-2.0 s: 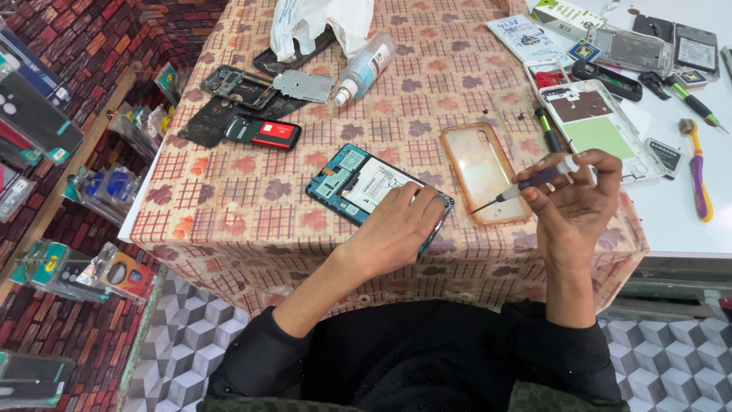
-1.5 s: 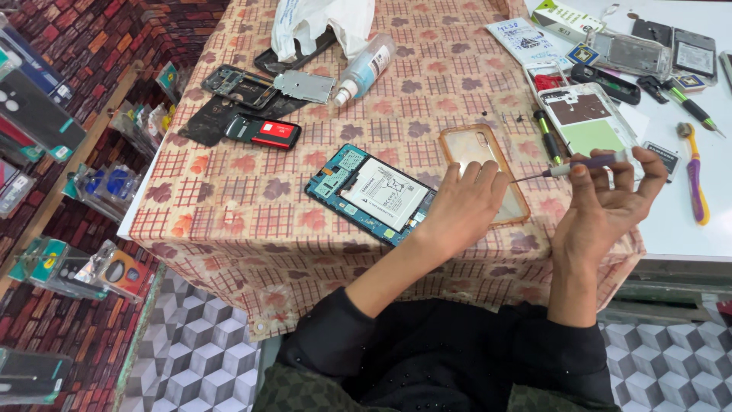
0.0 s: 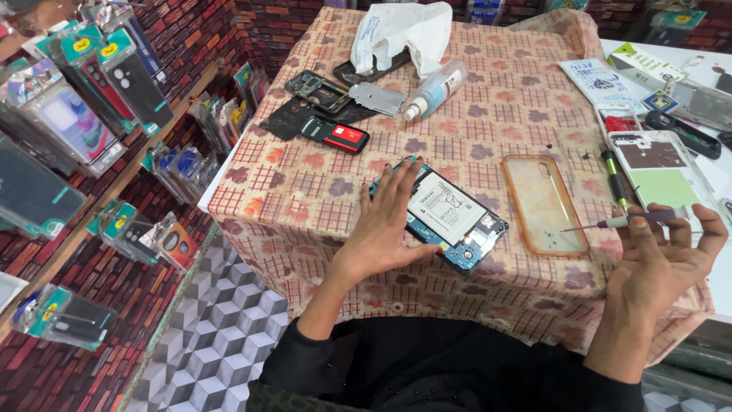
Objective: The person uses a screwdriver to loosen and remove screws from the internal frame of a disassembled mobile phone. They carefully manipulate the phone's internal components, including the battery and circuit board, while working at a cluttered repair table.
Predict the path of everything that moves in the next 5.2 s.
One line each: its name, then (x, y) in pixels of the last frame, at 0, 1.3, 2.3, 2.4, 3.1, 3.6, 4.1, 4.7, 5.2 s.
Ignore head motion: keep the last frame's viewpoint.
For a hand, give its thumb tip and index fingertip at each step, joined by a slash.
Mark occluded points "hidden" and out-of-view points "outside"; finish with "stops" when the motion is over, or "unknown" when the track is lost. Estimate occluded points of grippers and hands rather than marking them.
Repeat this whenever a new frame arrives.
left hand: (442, 254)/(419, 168) (456, 271)/(459, 243) (454, 251)/(448, 247) (457, 255)/(450, 248) (440, 251)/(441, 240) (420, 231)/(420, 201) (414, 228)/(414, 203) (410, 231)/(408, 206) (456, 264)/(466, 246)
right hand: (634, 219)/(695, 211) (635, 218)/(696, 210) (629, 223)/(688, 214) (630, 223)/(688, 215) (644, 215)/(666, 225) (639, 214)/(649, 207) (667, 214)/(641, 221) (662, 209)/(637, 218) (655, 208)/(631, 218)

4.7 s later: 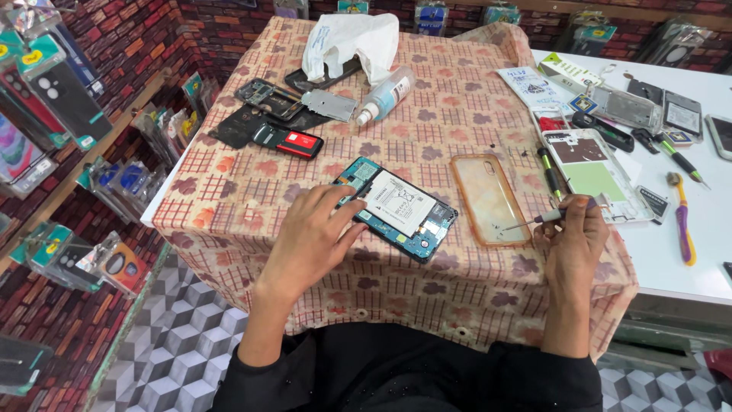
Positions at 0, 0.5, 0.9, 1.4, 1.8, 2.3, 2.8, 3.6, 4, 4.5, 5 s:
purple and white precision screwdriver: (560, 214) (560, 214) (560, 216) (558, 215) (559, 215) (510, 213) (498, 214) stops
left hand: (362, 230)/(359, 206) (409, 259)/(417, 242) (410, 262)/(419, 251) (409, 263)/(417, 252) (426, 274)/(423, 246) (436, 273)/(433, 234) (435, 269)/(432, 231) (434, 268)/(433, 231) (435, 267)/(436, 231) stops
right hand: (585, 198)/(566, 208) (580, 198)/(561, 208) (580, 200)/(562, 209) (577, 200)/(560, 208) (580, 201)/(562, 208) (525, 201)/(513, 206) (508, 204)/(499, 208) stops

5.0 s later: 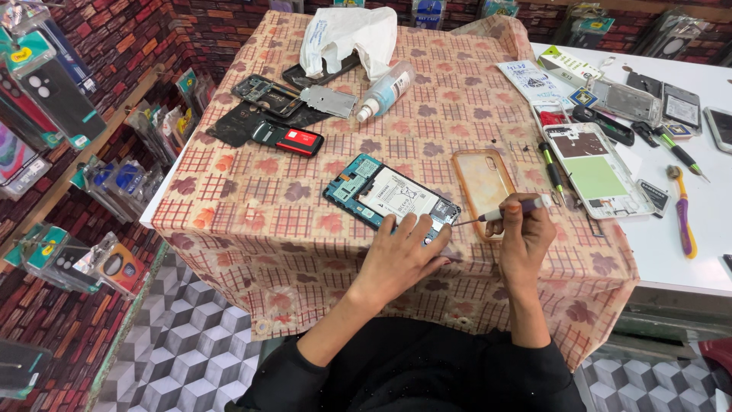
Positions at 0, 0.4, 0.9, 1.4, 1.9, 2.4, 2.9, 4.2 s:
purple and white precision screwdriver: (503, 212) (501, 212) (500, 212) (500, 212) (481, 186) (475, 191) (473, 196) (554, 204)
left hand: (445, 261)/(445, 227) (443, 262)/(441, 227) (441, 263)/(440, 230) (443, 265)/(438, 227) (433, 256)/(434, 230) (433, 258)/(434, 229) (436, 258)/(433, 230) (437, 262)/(434, 237)
right hand: (511, 204)/(505, 206) (510, 204)/(503, 206) (505, 206)/(500, 206) (506, 205)/(500, 207) (471, 191)/(512, 154) (466, 205)/(495, 170) (463, 209)/(495, 175) (542, 210)/(599, 195)

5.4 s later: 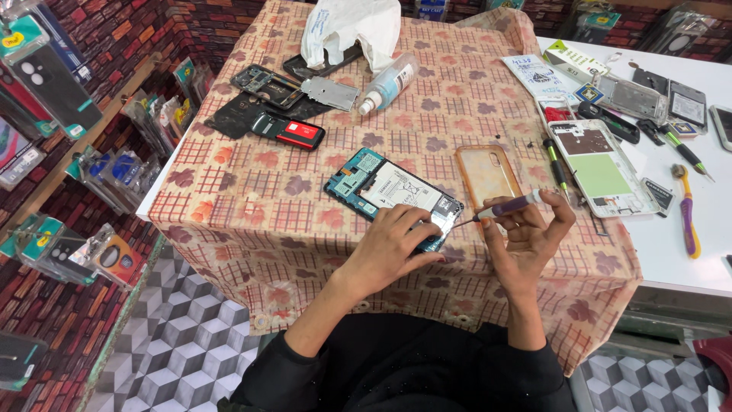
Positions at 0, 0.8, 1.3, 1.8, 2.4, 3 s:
purple and white precision screwdriver: (501, 208) (499, 210) (500, 208) (499, 209) (500, 209) (485, 213)
right hand: (487, 220)/(542, 194) (485, 220)/(537, 195) (486, 220)/(540, 194) (486, 219)/(540, 194) (487, 219)/(542, 193) (475, 225)/(512, 199)

